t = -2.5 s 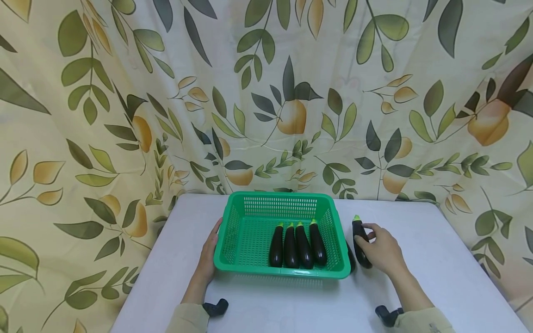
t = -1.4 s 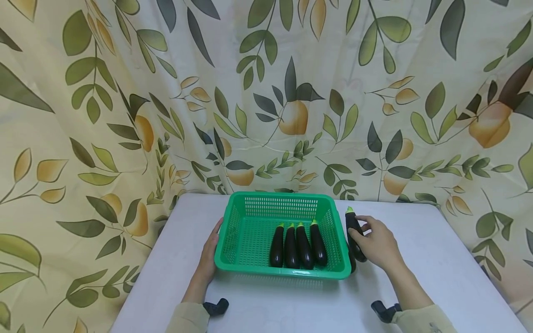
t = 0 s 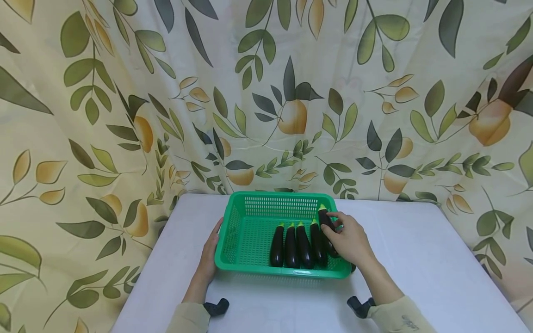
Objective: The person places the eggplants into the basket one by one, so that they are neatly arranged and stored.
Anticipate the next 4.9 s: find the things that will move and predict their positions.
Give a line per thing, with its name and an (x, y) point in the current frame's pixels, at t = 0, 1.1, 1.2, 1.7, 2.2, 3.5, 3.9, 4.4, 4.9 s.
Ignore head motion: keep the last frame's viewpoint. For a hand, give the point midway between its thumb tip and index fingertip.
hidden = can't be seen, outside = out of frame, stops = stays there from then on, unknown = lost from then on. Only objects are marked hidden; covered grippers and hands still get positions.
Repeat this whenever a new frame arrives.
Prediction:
dark purple eggplant: (328, 231) (302, 235) (301, 234) (292, 236) (285, 236) (269, 239) (266, 240) stops
right hand: (334, 219) (308, 224) (304, 225) (296, 226) (291, 227) (274, 227) (272, 226) (269, 230) (271, 237)

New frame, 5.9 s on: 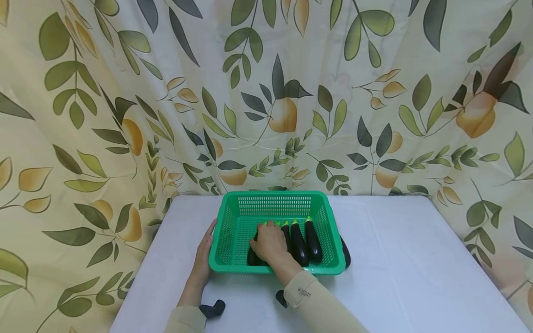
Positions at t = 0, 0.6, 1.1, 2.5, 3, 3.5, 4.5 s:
right hand: (264, 234) (262, 231) (265, 229) (300, 220) (315, 218) (328, 215) (345, 218)

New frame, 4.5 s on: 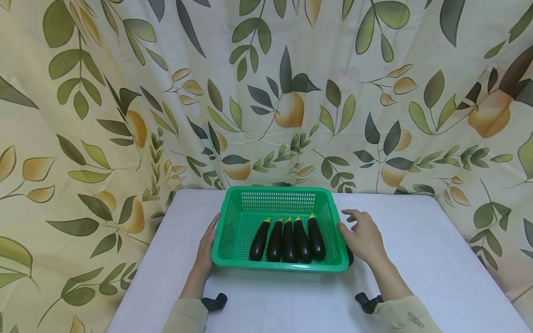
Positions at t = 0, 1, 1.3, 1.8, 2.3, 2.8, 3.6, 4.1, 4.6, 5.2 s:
dark purple eggplant: (350, 255) (350, 255) (350, 255) (347, 248) (346, 246) (347, 245) (348, 240) (351, 236) (354, 233) (355, 232)
right hand: (350, 216) (356, 233) (354, 236) (352, 237) (350, 237) (352, 237) (358, 234) (364, 231) (367, 228) (368, 227)

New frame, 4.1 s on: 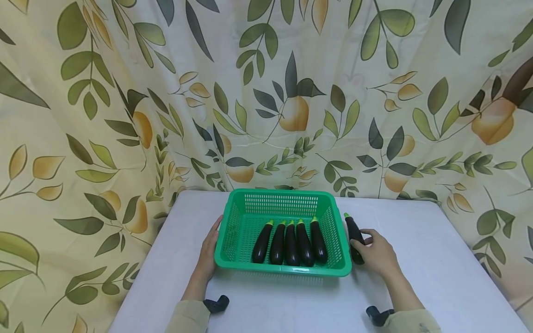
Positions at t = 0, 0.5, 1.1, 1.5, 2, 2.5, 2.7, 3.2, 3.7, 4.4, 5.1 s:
dark purple eggplant: (355, 240) (358, 237) (359, 235) (360, 232) (359, 227) (351, 223) (349, 223) (341, 222) (330, 222) (320, 222) (310, 224)
right hand: (366, 235) (370, 233) (371, 231) (372, 228) (370, 222) (363, 216) (359, 216) (351, 216) (340, 217) (330, 216) (319, 218)

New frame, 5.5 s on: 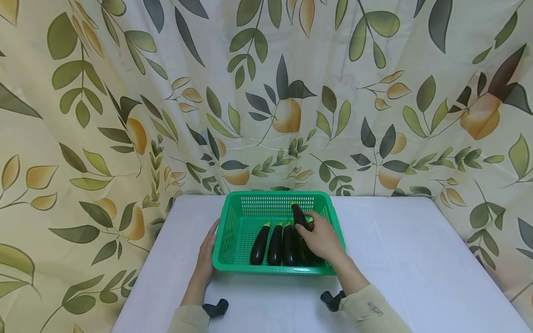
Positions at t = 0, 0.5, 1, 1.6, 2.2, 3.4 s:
dark purple eggplant: (301, 226) (294, 226) (286, 226) (277, 228) (264, 231) (243, 237)
right hand: (309, 218) (303, 218) (295, 219) (284, 220) (270, 223) (249, 228)

